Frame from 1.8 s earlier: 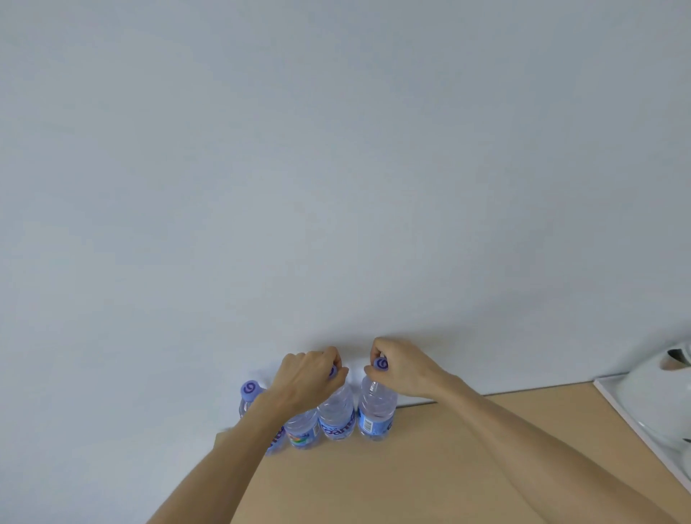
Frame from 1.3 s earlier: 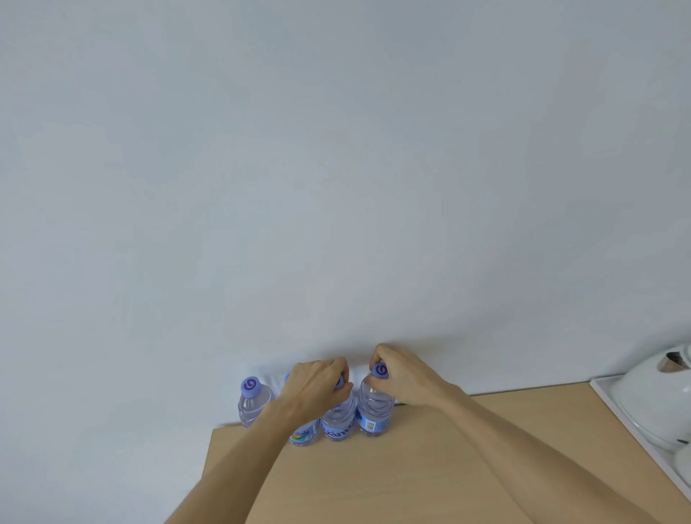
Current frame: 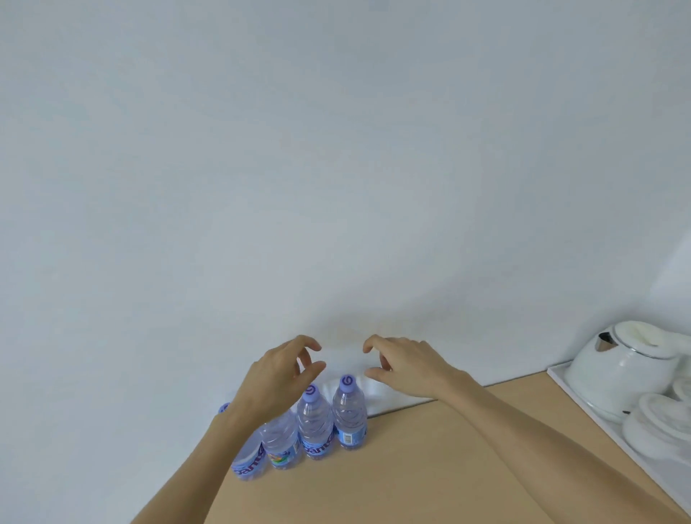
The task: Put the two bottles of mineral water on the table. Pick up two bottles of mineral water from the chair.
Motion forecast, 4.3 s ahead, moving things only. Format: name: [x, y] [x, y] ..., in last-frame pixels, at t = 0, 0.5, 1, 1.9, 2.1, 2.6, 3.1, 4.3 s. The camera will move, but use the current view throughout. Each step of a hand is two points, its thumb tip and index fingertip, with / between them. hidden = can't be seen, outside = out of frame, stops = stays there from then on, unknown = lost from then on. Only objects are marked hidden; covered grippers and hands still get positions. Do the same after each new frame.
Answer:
left hand: [323, 363]/[321, 351] [492, 320]/[494, 314] outside unknown
right hand: [368, 368]/[367, 350] [557, 358]/[553, 347] outside unknown

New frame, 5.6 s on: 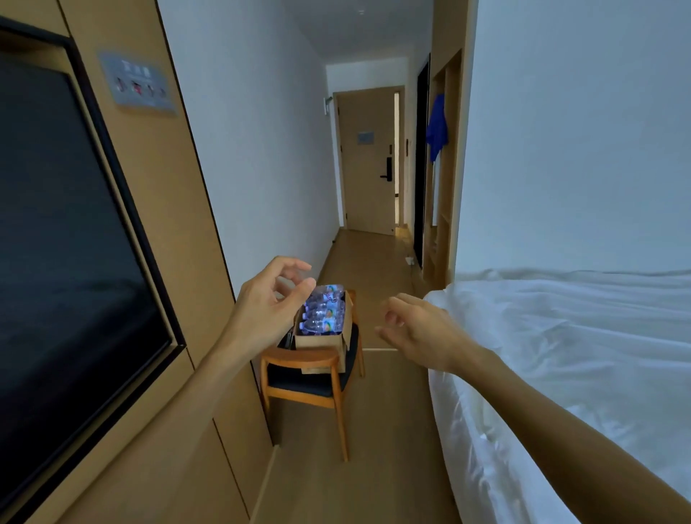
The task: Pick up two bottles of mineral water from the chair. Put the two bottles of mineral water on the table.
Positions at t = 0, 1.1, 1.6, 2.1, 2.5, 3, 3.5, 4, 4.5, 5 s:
clear water bottle with pink lettering: [324, 301] [324, 301] [324, 301] [324, 301] [324, 301] [324, 301] [325, 301] [328, 298] [330, 289] [323, 272]
clear water bottle with rainbow label: [327, 292] [327, 292] [327, 292] [327, 292] [327, 292] [327, 292] [328, 290] [330, 289] [332, 282] [318, 271]
left hand: [310, 280]/[310, 269] [331, 224]/[332, 222] [327, 229]/[327, 227] [310, 250]/[311, 248] [300, 272]/[301, 272] [301, 294]/[301, 297] [307, 296]/[301, 303] [309, 294]/[309, 298] [314, 287]/[316, 290] [311, 273]/[313, 276]
right hand: [376, 326]/[380, 318] [355, 245]/[354, 244] [348, 238]/[346, 238] [333, 252]/[332, 252] [318, 263]/[317, 264] [310, 284]/[313, 286] [312, 290]/[310, 292] [311, 287]/[312, 290] [313, 279]/[316, 280] [301, 269]/[304, 270]

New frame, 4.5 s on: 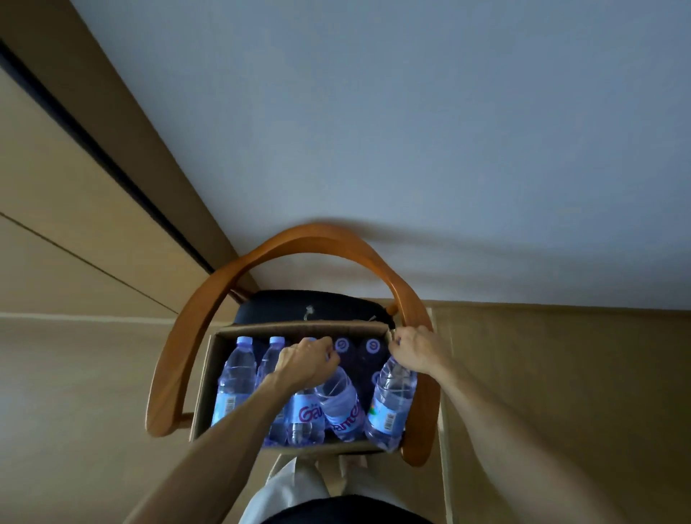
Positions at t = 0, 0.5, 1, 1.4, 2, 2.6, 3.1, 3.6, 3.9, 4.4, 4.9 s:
clear water bottle with pink lettering: [339, 401] [258, 394] outside hidden hidden hidden hidden hidden hidden hidden hidden
clear water bottle with rainbow label: [392, 401] [348, 362] [37, 368] outside hidden hidden hidden hidden hidden hidden hidden
left hand: [334, 351]/[325, 358] [229, 354]/[223, 364] outside unknown
right hand: [391, 340]/[397, 348] [349, 303]/[357, 313] [27, 271]/[53, 281] outside unknown

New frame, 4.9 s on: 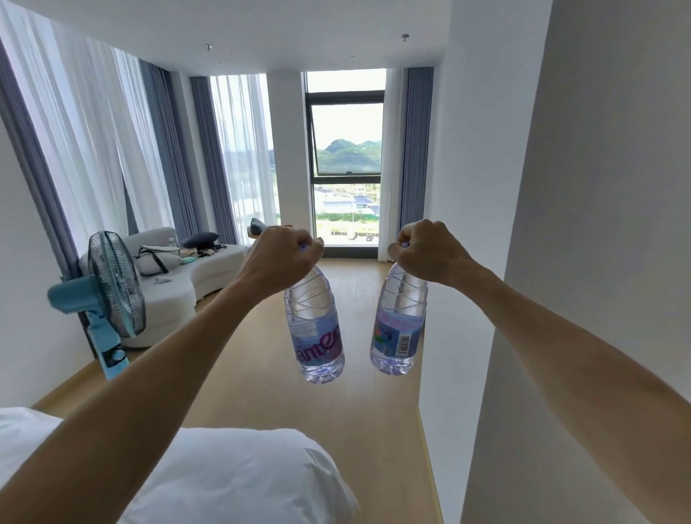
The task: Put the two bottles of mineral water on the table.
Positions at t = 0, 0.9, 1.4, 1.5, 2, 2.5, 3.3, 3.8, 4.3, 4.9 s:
clear water bottle with pink lettering: [314, 324] [328, 233] [333, 220] [335, 219] [354, 204] [380, 201] [430, 201] [451, 211] [463, 226] [467, 233]
clear water bottle with rainbow label: [398, 320] [366, 233] [363, 221] [364, 220] [378, 207] [400, 203] [444, 205] [460, 214] [467, 226] [469, 233]
left hand: [319, 243]/[313, 261] [331, 197]/[328, 206] [336, 193]/[333, 199] [338, 193]/[336, 199] [357, 182]/[355, 187] [384, 184]/[381, 189] [438, 190]/[433, 194] [462, 207]/[457, 209] [474, 225]/[472, 226] [477, 233]/[477, 234]
right hand: [393, 247]/[402, 260] [363, 204]/[366, 208] [363, 199]/[365, 202] [363, 199]/[364, 202] [378, 190]/[379, 193] [402, 190]/[403, 192] [453, 198]/[453, 199] [473, 211]/[472, 212] [479, 227]/[479, 227] [477, 235]/[480, 236]

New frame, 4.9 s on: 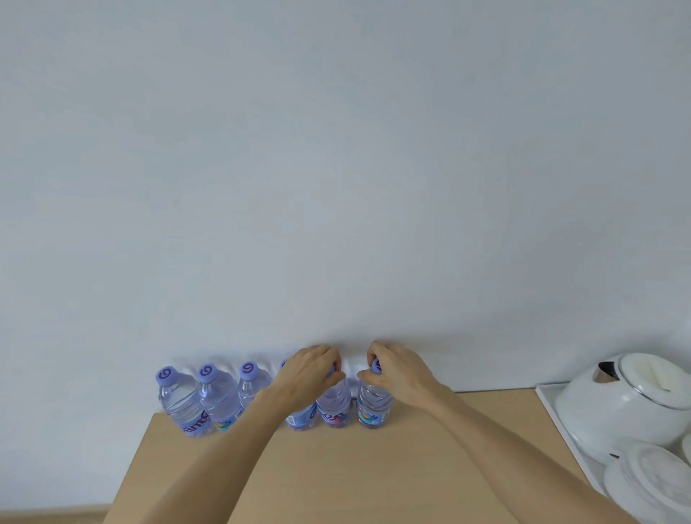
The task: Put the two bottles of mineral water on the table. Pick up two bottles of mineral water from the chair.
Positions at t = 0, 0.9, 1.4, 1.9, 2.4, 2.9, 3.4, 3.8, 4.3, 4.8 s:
left hand: [343, 367]/[334, 366] [335, 386]/[330, 359] [322, 367]/[322, 346] [393, 312]/[399, 300] unknown
right hand: [363, 372]/[376, 365] [371, 399]/[366, 359] [364, 393]/[368, 353] [446, 385]/[455, 360] outside unknown

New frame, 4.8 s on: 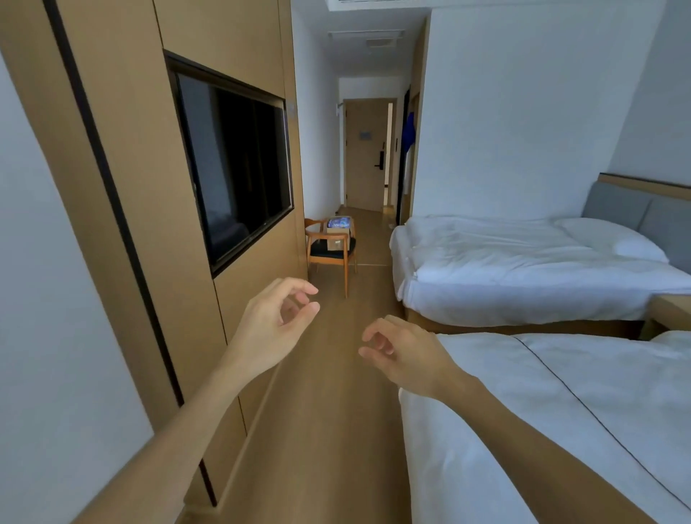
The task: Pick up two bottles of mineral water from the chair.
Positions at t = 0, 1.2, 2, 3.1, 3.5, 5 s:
left hand: [316, 307]/[319, 295] [354, 193]/[354, 190] [348, 180]/[349, 178] [347, 176]/[347, 174] [345, 176]/[345, 175] [326, 214]/[327, 214]
right hand: [360, 348]/[364, 341] [375, 213]/[376, 213] [365, 194]/[367, 195] [360, 184]/[361, 185] [357, 184]/[358, 185] [333, 209]/[334, 210]

